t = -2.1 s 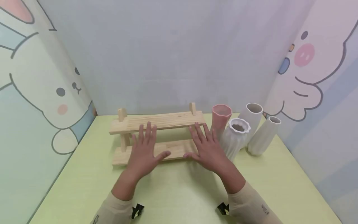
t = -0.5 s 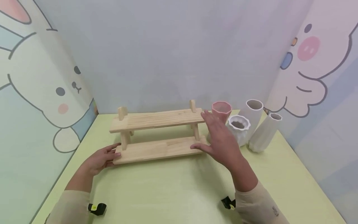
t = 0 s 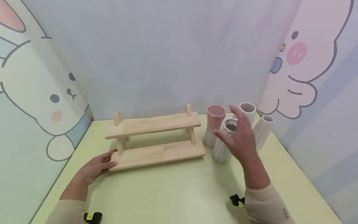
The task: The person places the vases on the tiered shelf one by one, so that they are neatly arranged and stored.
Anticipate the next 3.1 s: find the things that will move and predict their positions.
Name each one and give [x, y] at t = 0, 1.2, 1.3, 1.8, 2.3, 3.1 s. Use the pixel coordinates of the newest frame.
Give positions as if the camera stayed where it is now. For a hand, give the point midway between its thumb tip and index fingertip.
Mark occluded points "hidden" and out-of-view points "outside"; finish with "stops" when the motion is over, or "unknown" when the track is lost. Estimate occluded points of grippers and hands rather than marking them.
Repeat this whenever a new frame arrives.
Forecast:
right hand: [224, 120] [234, 125] [233, 126] [232, 126] [233, 128] [234, 132]

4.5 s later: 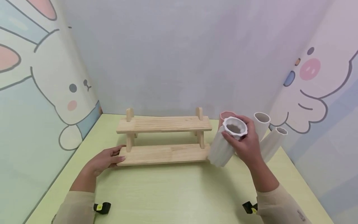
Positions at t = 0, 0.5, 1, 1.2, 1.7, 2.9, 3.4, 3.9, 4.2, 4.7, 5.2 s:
wide ribbed white vase with scalloped rim: [226, 143] [212, 138] [200, 134] [196, 134] [187, 133] [167, 132] [158, 133] [150, 133] [146, 134] [140, 134] [139, 135]
right hand: [232, 126] [216, 120] [202, 116] [198, 116] [187, 114] [162, 114] [152, 114] [144, 115] [139, 116] [132, 117] [131, 117]

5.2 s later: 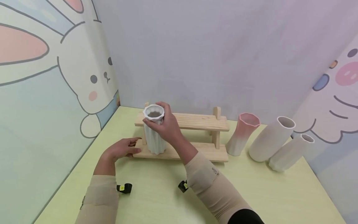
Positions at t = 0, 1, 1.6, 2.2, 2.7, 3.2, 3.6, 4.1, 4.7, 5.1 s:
right hand: [149, 112] [149, 112] [149, 112] [154, 109] [177, 111] [209, 122] [231, 130] [261, 125] [286, 123] [317, 122]

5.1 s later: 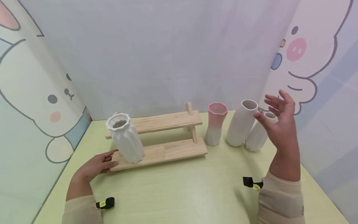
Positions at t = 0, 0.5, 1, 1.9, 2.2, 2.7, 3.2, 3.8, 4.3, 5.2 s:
slim faceted white vase: [258, 134] [258, 134] [258, 134] [257, 135] [257, 135] [258, 135] [266, 132] [265, 131] [257, 133] [231, 135]
right hand: [271, 102] [280, 105] [270, 110] [267, 114] [268, 114] [270, 113] [281, 110] [280, 107] [270, 109] [239, 115]

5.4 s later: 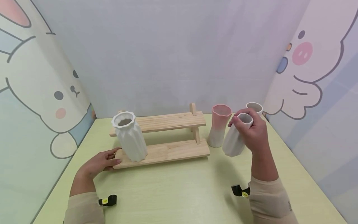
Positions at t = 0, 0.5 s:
slim faceted white vase: [236, 136] [227, 136]
right hand: [238, 118] [227, 120]

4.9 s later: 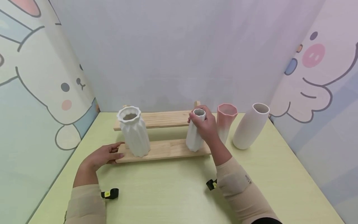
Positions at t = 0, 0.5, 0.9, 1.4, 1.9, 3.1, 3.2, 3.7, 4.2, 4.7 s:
right hand: [192, 113] [191, 113] [198, 109] [223, 108] [254, 107] [263, 106] [262, 107] [260, 108] stops

